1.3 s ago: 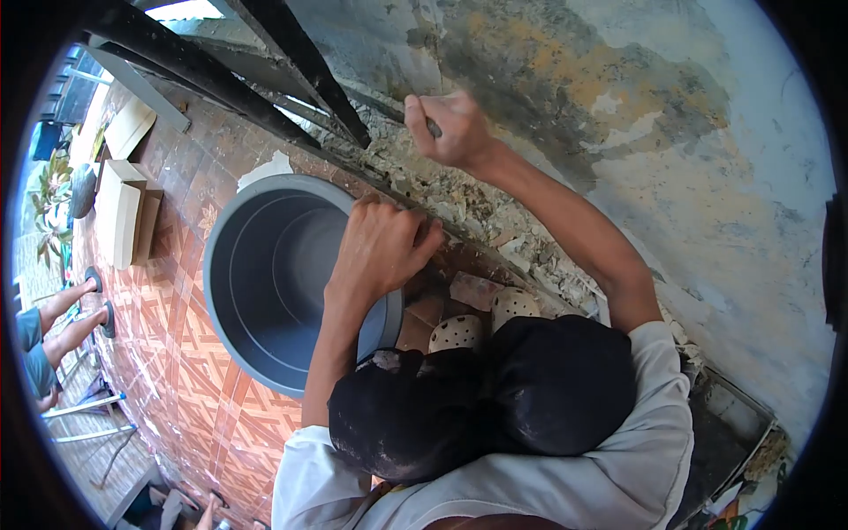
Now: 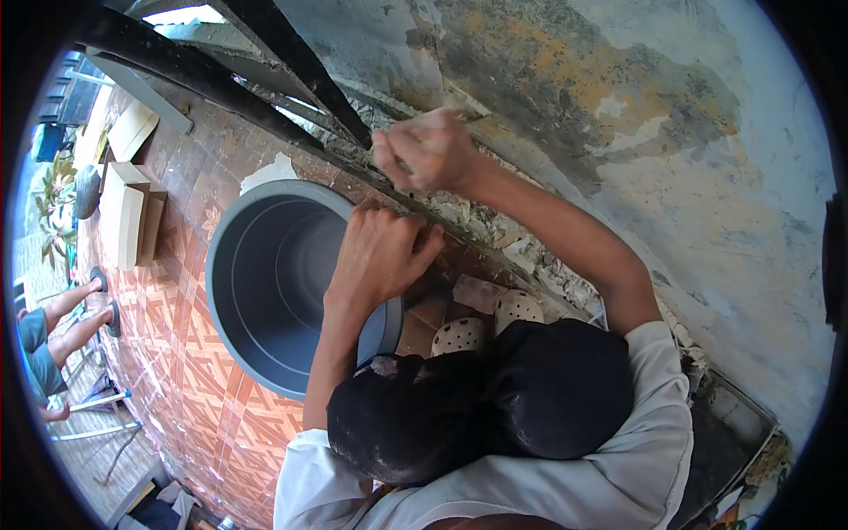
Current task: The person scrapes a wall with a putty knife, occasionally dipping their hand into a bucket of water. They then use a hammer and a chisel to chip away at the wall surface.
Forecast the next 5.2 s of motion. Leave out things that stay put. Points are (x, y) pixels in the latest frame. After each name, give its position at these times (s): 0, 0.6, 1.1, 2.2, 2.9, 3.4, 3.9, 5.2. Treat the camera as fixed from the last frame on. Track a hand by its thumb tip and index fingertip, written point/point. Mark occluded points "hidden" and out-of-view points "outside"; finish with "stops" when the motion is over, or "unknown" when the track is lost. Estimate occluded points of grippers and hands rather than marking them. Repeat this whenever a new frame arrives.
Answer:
metal putty knife with dark handle: (403, 162) (400, 155) (410, 140) (573, 203) (496, 156) (501, 138) (488, 140) (485, 127)
left hand: (435, 231)/(412, 237) (434, 231)/(412, 238) (433, 235)/(409, 242) (536, 216)/(544, 176) (469, 225)/(471, 190) (459, 224)/(455, 206) stops
right hand: (379, 136)/(401, 153) (378, 126)/(395, 143) (380, 120)/(392, 131) (530, 195)/(539, 185) (524, 197)/(535, 182) (511, 172)/(522, 175) (494, 167)/(502, 173) (491, 151)/(501, 167)

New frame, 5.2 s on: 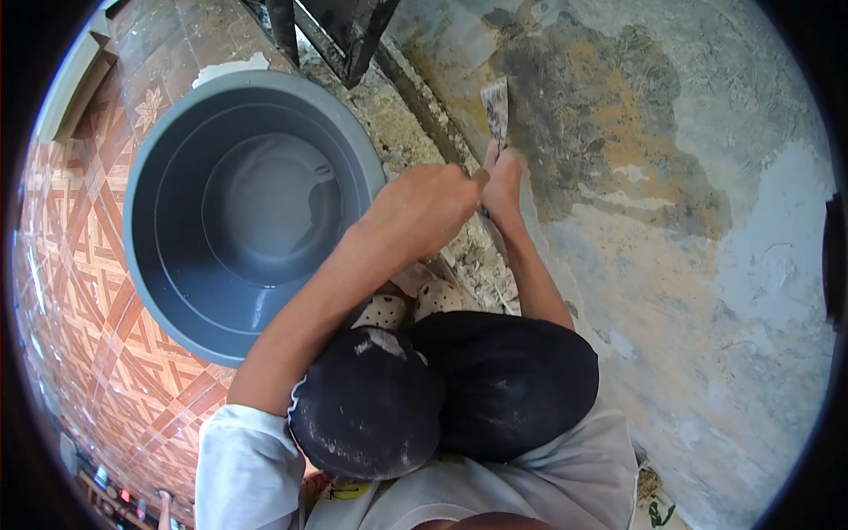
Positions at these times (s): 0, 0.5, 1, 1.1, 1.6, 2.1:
metal putty knife with dark handle: (497, 125) (493, 126) (493, 120) (493, 129) (487, 124) (479, 227)
right hand: (494, 149)/(490, 166) (485, 140)/(483, 160) (485, 135)/(482, 160) (489, 139)/(485, 163) (478, 134)/(478, 160) (467, 217)/(476, 208)

